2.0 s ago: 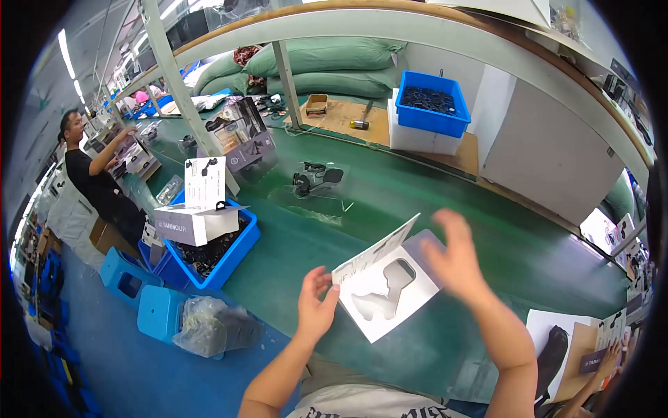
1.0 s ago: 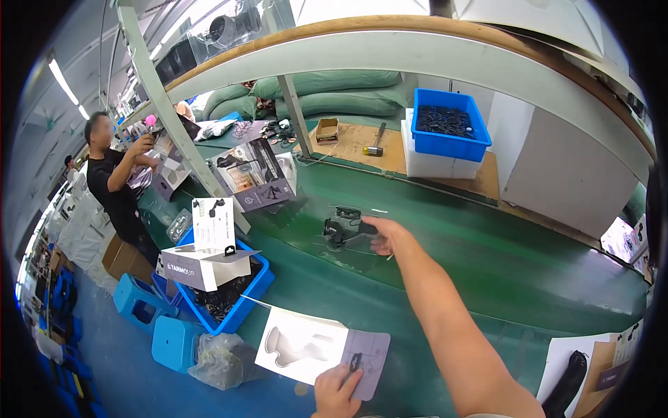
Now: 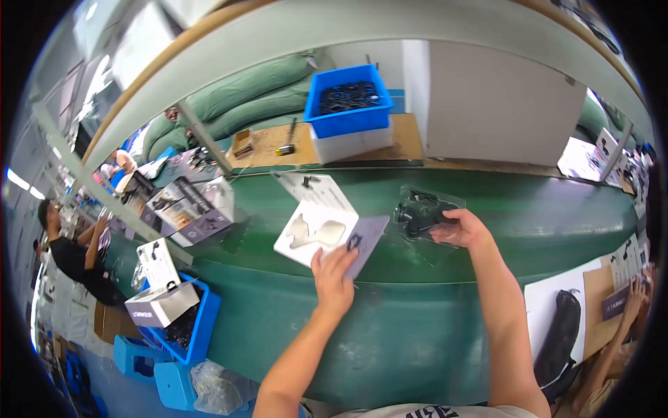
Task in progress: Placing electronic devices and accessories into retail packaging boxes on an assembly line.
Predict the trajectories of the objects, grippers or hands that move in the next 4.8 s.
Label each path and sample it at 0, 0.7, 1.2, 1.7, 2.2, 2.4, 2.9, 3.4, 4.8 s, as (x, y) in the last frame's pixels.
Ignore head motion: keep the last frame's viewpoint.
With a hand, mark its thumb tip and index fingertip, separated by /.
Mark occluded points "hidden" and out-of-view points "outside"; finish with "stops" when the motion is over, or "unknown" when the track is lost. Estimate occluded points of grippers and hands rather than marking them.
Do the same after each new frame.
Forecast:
white and purple window box: (326, 228) (375, 208) (361, 211) (399, 237) (420, 235) (424, 234) (437, 230) (614, 283) (614, 283)
black phone mount in clear tray: (426, 216) (416, 237) (409, 243) (386, 239) (406, 239) (408, 238) (413, 236) (505, 201) hidden
white and purple window box: (191, 210) (191, 210) (191, 210) (191, 210) (191, 210) (191, 210) (191, 210) (191, 210) (301, 319)
left hand: (346, 271)/(356, 251) (373, 252)/(378, 239) (393, 252)/(394, 238) (350, 237)/(348, 231) (378, 244)/(376, 234) (384, 241)/(380, 232) (363, 252)/(346, 239) (261, 291)/(259, 281) (236, 320)/(233, 314)
right hand: (446, 215)/(439, 217) (423, 232)/(414, 234) (402, 232)/(392, 233) (427, 234)/(416, 236) (442, 238)/(433, 229) (458, 232)/(445, 226) (497, 226)/(496, 223) (428, 283)/(415, 290) (363, 291)/(369, 287)

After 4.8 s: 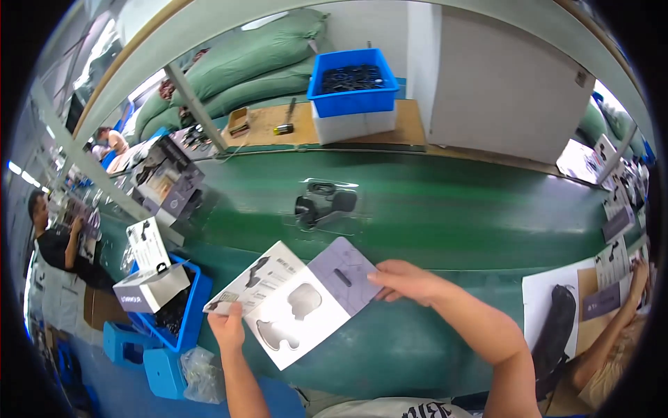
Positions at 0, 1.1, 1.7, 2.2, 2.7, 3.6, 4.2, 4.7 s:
white and purple window box: (297, 303) (278, 319) (353, 252) (365, 182) (380, 196) (429, 229) (442, 247) (454, 248)
black phone mount in clear tray: (326, 205) (350, 206) (435, 210) (446, 242) (417, 238) (439, 252) (400, 250) (425, 255)
left hand: (234, 303)/(230, 296) (322, 351)/(310, 334) (353, 302)/(355, 285) (370, 225)/(368, 209) (381, 242)/(383, 227) (360, 222)/(349, 207) (374, 244)/(374, 224) (399, 251)/(395, 231)
right hand: (370, 273)/(375, 270) (368, 199)/(372, 210) (453, 210)/(443, 213) (469, 236)/(458, 240) (438, 233)/(428, 238) (459, 249)/(447, 251) (452, 246)/(460, 253) (480, 259)/(461, 242)

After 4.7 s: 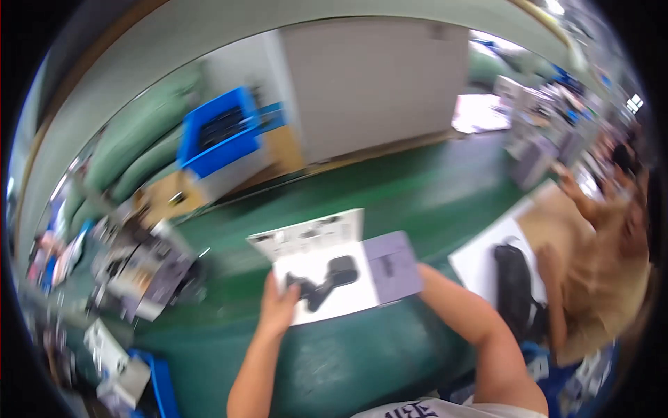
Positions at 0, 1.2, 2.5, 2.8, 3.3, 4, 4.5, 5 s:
white and purple window box: (336, 272) (378, 203) hidden hidden hidden hidden hidden (555, 221)
black phone mount in clear tray: (323, 282) (369, 202) hidden hidden hidden hidden hidden hidden
white and purple window box: (144, 272) (144, 272) (246, 378) (246, 362) (212, 362) (224, 365) (221, 314) (272, 242)
black phone mount in clear tray: (191, 282) (191, 282) (191, 282) (191, 282) (191, 282) (274, 247) (319, 240) (352, 258)
left hand: (295, 288)/(286, 269) (264, 361)/(249, 341) (196, 316)/(222, 324) (163, 346)/(158, 330) (287, 378)/(257, 357) (304, 376)/(280, 360) (290, 343)/(275, 320) (305, 281)/(301, 260)
right hand: (382, 263)/(355, 255) (428, 228)/(426, 222) (286, 303)/(276, 290) (305, 307)/(299, 300) (335, 319)/(332, 320) (307, 212)/(311, 225) (352, 221)/(350, 226) (367, 242)/(363, 247)

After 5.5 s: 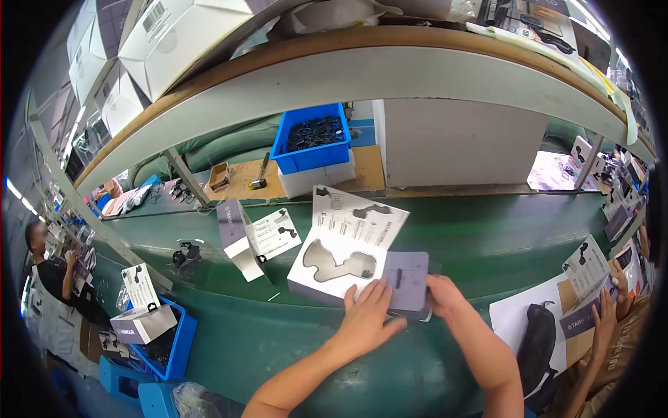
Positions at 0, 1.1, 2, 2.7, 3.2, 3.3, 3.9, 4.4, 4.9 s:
white and purple window box: (353, 259) (369, 347) (475, 261) (582, 284) stops
black phone mount in clear tray: (415, 303) (353, 364) (467, 270) (465, 269) hidden hidden hidden hidden hidden
white and purple window box: (253, 240) (253, 240) (305, 228) (337, 333) (284, 377) (283, 374) (284, 343) (295, 258) (327, 247)
black phone mount in clear tray: (188, 257) (188, 257) (188, 257) (188, 257) (188, 257) (261, 258) (277, 251) (383, 253) (390, 277)
left hand: (390, 312)/(388, 289) (337, 341)/(330, 323) (320, 276)/(315, 250) (323, 391)/(325, 374) (300, 414)/(294, 397) (298, 412)/(291, 396) (299, 398)/(292, 383) (310, 302)/(311, 282) (345, 289)/(348, 270)
right hand: (420, 276)/(412, 281) (390, 315)/(378, 315) (522, 263)/(520, 256) (398, 302)/(401, 273) (275, 259)/(287, 262) (273, 243)/(292, 254) (292, 240)/(294, 246) (416, 248)/(410, 252) (403, 263)/(397, 269)

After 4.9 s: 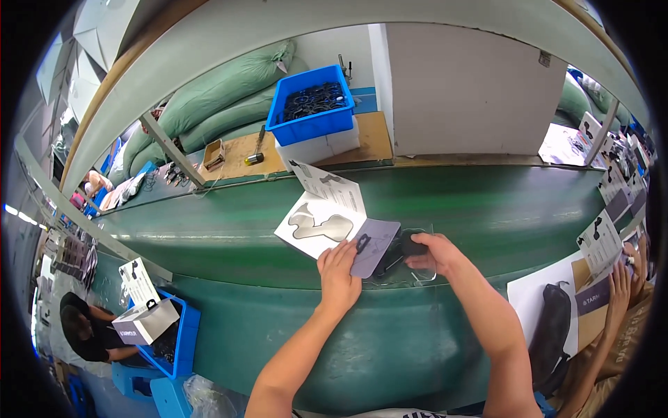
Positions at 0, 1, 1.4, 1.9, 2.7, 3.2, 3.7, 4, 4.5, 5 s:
white and purple window box: (332, 222) (385, 296) (383, 296) (398, 266) (599, 272) stops
black phone mount in clear tray: (402, 254) (358, 302) (355, 305) (369, 292) (437, 219) hidden hidden hidden hidden hidden
white and purple window box: (144, 309) (144, 309) (144, 309) (144, 309) (144, 309) (144, 309) (176, 322) (205, 331) (279, 345) (325, 330)
left hand: (355, 269)/(357, 248) (333, 295)/(319, 268) (337, 303)/(316, 277) (345, 290)/(318, 270) (293, 380)/(278, 370) (285, 383)/(272, 370) (152, 316)/(140, 310) (141, 306)/(137, 299) (293, 381)/(286, 363) (358, 378)/(357, 355)
right hand: (415, 238)/(409, 243) (407, 286)/(397, 288) (403, 287)/(397, 277) (439, 281)/(434, 279) (432, 325)/(433, 318) (410, 336)/(411, 328) (402, 336)/(404, 331) (408, 337)/(411, 333) (410, 342)/(411, 337) (423, 339)/(423, 334)

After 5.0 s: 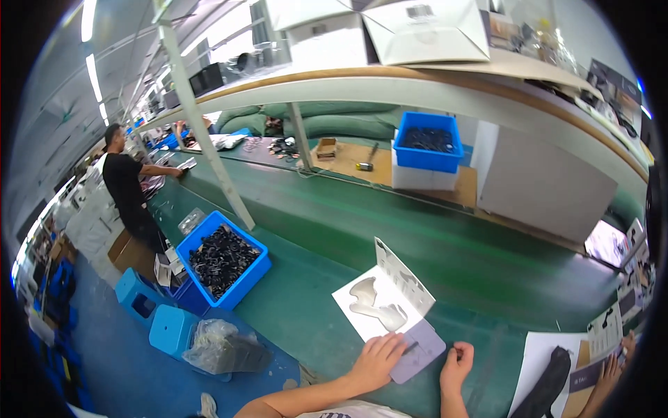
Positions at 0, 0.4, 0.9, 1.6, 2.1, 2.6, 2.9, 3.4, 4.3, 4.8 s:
white and purple window box: (388, 311) (387, 314) (399, 327) (407, 320) stops
left hand: (391, 364)/(403, 341) (392, 366)/(404, 343) (385, 363)/(394, 343) (342, 364)/(342, 333) (353, 358)/(343, 327) (342, 361)/(339, 331) (341, 361)/(339, 333) (330, 349)/(325, 314) (447, 299)/(463, 300) (468, 305)/(478, 307)
right hand: (451, 354)/(453, 348) (457, 351)/(459, 345) (455, 361)/(459, 357) (446, 367)/(448, 363) (449, 365)/(451, 362) (512, 355)/(509, 348) (515, 352)/(514, 344) (550, 340)/(550, 324) (343, 376)/(343, 365) outside/(323, 415)

